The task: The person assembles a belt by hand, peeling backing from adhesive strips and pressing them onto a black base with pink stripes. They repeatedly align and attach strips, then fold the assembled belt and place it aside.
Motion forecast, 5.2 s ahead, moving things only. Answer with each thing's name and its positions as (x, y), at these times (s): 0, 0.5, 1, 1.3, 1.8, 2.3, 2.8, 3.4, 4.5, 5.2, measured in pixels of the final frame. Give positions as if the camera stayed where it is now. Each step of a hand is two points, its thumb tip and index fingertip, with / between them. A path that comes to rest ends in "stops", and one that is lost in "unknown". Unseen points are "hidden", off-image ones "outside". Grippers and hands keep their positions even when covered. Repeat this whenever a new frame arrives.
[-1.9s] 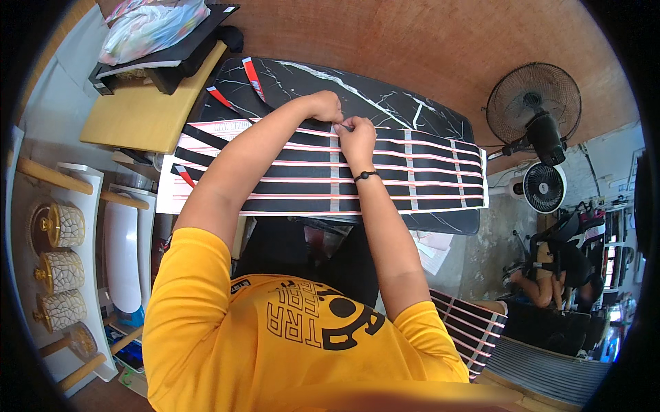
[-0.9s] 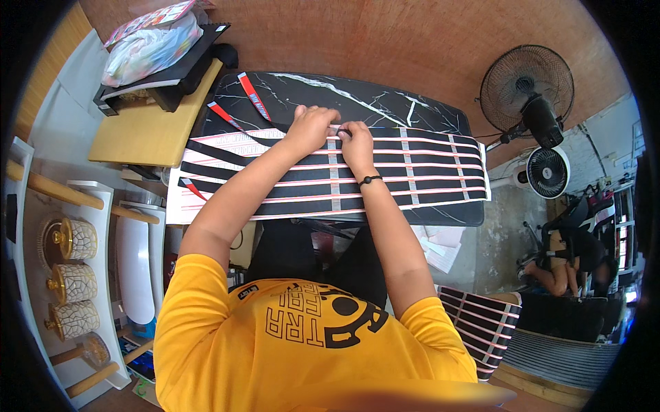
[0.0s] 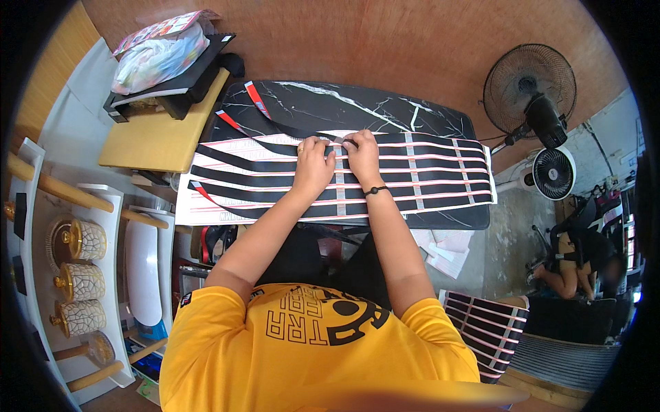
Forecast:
gray tape strip with red stripes: (340, 178) (340, 178) (340, 180) (339, 181) (340, 182) (338, 179) (343, 189) (344, 198) (338, 175) (337, 181)
left hand: (333, 154)/(327, 142) (339, 154)/(330, 142) (343, 149)/(335, 147) (342, 148)/(333, 146) (342, 151)/(336, 150) (342, 153)/(336, 135) (336, 169)/(336, 163) (332, 178)/(332, 173) (318, 172)/(322, 171) (316, 200)/(317, 201)
right hand: (345, 144)/(346, 139) (346, 145)/(344, 138) (347, 143)/(350, 136) (345, 137)/(343, 134) (350, 127)/(353, 117) (347, 151)/(346, 145) (343, 143)/(346, 143) (342, 157)/(344, 151) (339, 144)/(343, 145) (346, 164)/(349, 162)

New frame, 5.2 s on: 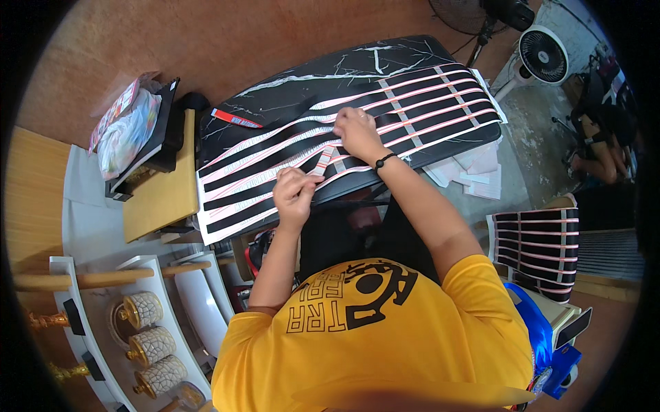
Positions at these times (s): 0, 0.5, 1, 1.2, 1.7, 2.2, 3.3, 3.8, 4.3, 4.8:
white printed paper sheet with black straps: (332, 144) (334, 143) (333, 143) (334, 142) (335, 140) (335, 143) (300, 178) stops
gray tape strip with red stripes: (328, 151) (329, 165) (323, 183) (331, 193) (337, 207) (331, 207) hidden hidden hidden hidden
gray tape strip with red stripes: (400, 113) (400, 113) (400, 113) (400, 113) (400, 113) (400, 113) (400, 113) (400, 113) (400, 113) (332, 159)
left hand: (314, 178)/(317, 178) (317, 194)/(317, 188) (305, 213)/(306, 204) (322, 235)/(323, 224) (331, 261)/(338, 245) (282, 179)/(264, 152) (287, 151)/(279, 137) (308, 133)/(299, 121) (308, 130)/(301, 122) (311, 119)/(311, 121)
right hand: (335, 131)/(337, 128) (339, 144)/(342, 142) (347, 150)/(347, 149) (346, 154)/(349, 152) (346, 152)/(349, 151) (348, 152)/(349, 147) (334, 134)/(329, 121) (317, 120)/(317, 115) (317, 120)/(318, 114) (313, 124)/(319, 119)

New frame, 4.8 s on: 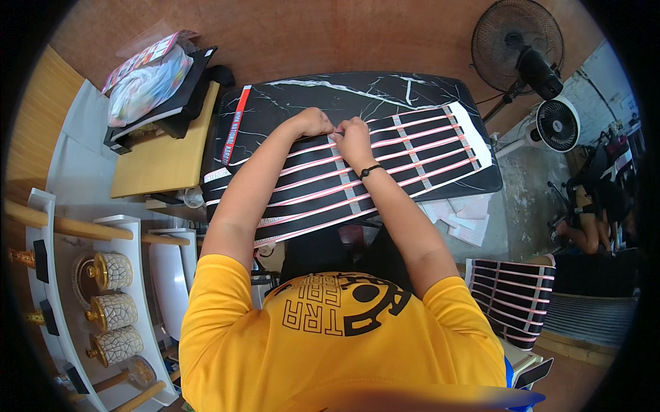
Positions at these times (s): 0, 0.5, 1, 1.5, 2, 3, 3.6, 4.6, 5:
white printed paper sheet with black straps: (307, 185) (308, 186) (307, 186) (310, 185) (308, 184) (305, 178) (309, 165) stops
gray tape strip with red stripes: (343, 175) (345, 175) (349, 184) (352, 188) (351, 189) (351, 189) (350, 166) stops
left hand: (331, 131)/(329, 133) (334, 127)/(331, 128) (349, 162)/(345, 151) (353, 171)/(348, 154) (351, 170)/(346, 152) (347, 156)/(337, 136) (343, 123)/(343, 120) (340, 167)/(338, 162) (332, 166)/(330, 161)
right hand: (331, 137)/(338, 134) (338, 137)/(341, 133) (342, 135)/(341, 130) (342, 138)/(337, 126) (340, 127)/(339, 119) (343, 111)/(340, 100) (352, 135)/(350, 124) (351, 128)/(353, 128) (351, 142)/(353, 141)

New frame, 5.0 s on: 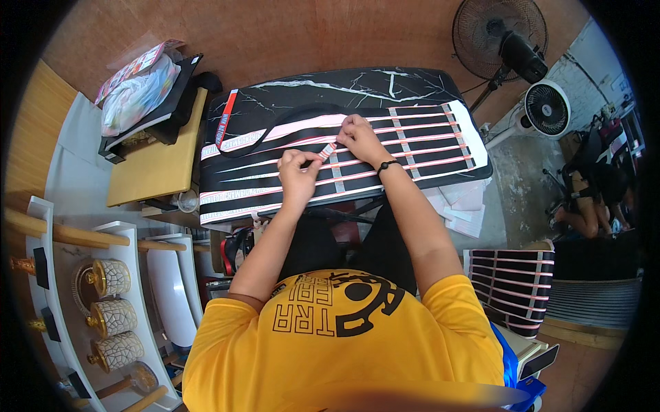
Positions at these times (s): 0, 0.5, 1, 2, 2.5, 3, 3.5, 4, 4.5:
gray tape strip with red stripes: (333, 157) (332, 156) (330, 169) (336, 208) (349, 224) (339, 211) (321, 207) stops
left hand: (319, 163)/(317, 158) (310, 174)/(308, 170) (312, 196)/(311, 193) (324, 247)/(327, 246) (346, 270)/(353, 270) (347, 256)/(357, 249) (336, 129)/(334, 110) (322, 227)/(309, 216) (358, 155)/(354, 138)
right hand: (338, 139)/(340, 137) (340, 147)/(338, 145) (345, 148)/(345, 148) (346, 169)/(349, 168) (346, 165)/(349, 162) (344, 169)/(350, 157) (342, 158)/(342, 151) (387, 129)/(387, 127) (385, 134)/(386, 128)

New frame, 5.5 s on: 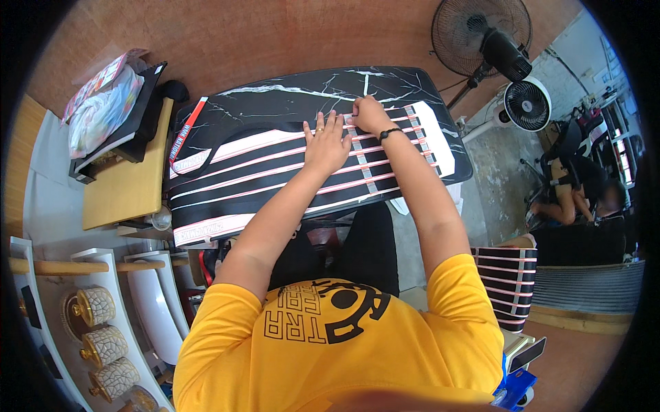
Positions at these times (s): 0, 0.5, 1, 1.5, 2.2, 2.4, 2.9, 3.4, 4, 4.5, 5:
gray tape strip with red stripes: (362, 159) (368, 153) (369, 154) (369, 156) (368, 175) (367, 177) (363, 169) (360, 162) (361, 167) (365, 168) (361, 160)
left hand: (348, 137)/(339, 116) (348, 115)/(345, 115) (346, 116)/(343, 117) (350, 105)/(346, 99) (362, 158)/(353, 132) (362, 158)/(352, 131) (362, 157)/(350, 130) (349, 121)/(346, 119) (350, 143)/(348, 140) (350, 179)/(349, 177) (348, 166)/(346, 164)
right hand: (349, 122)/(356, 113) (346, 121)/(354, 118) (344, 121)/(350, 119) (355, 126)/(357, 121) (353, 115)/(350, 115) (353, 113)/(350, 111) (351, 107)/(353, 99) (358, 130)/(362, 117) (356, 127)/(356, 123) (353, 124)/(353, 120) (363, 145)/(363, 142)

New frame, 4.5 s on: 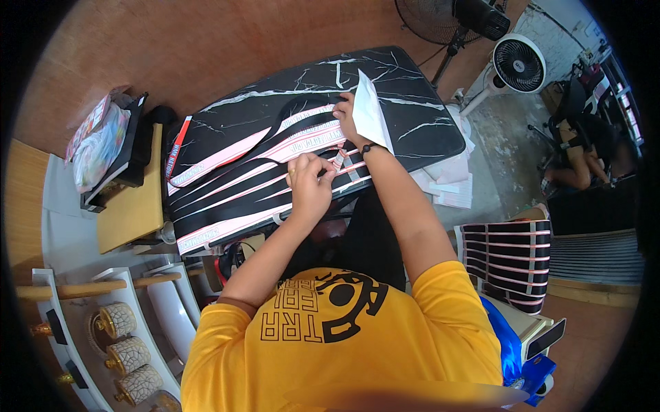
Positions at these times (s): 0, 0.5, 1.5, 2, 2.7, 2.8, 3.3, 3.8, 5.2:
gray tape strip with red stripes: (343, 158) (340, 150) (347, 196) (359, 219) (354, 215) (358, 223) (371, 222) (357, 213) (357, 213)
left hand: (330, 171)/(329, 168) (328, 158)/(327, 157) (334, 222)/(335, 223) (343, 253)/(347, 255) (338, 250)/(341, 252) (343, 259)/(349, 261) (374, 286)/(376, 283) (401, 318)/(424, 316) (370, 93)/(364, 93)
right hand: (334, 115)/(333, 111) (342, 134)/(342, 132) (348, 146)/(349, 138) (346, 140)/(347, 132) (342, 157)/(353, 156) (341, 157)/(352, 155) (338, 153)/(353, 148) (384, 119)/(379, 126) (370, 102)/(380, 97)

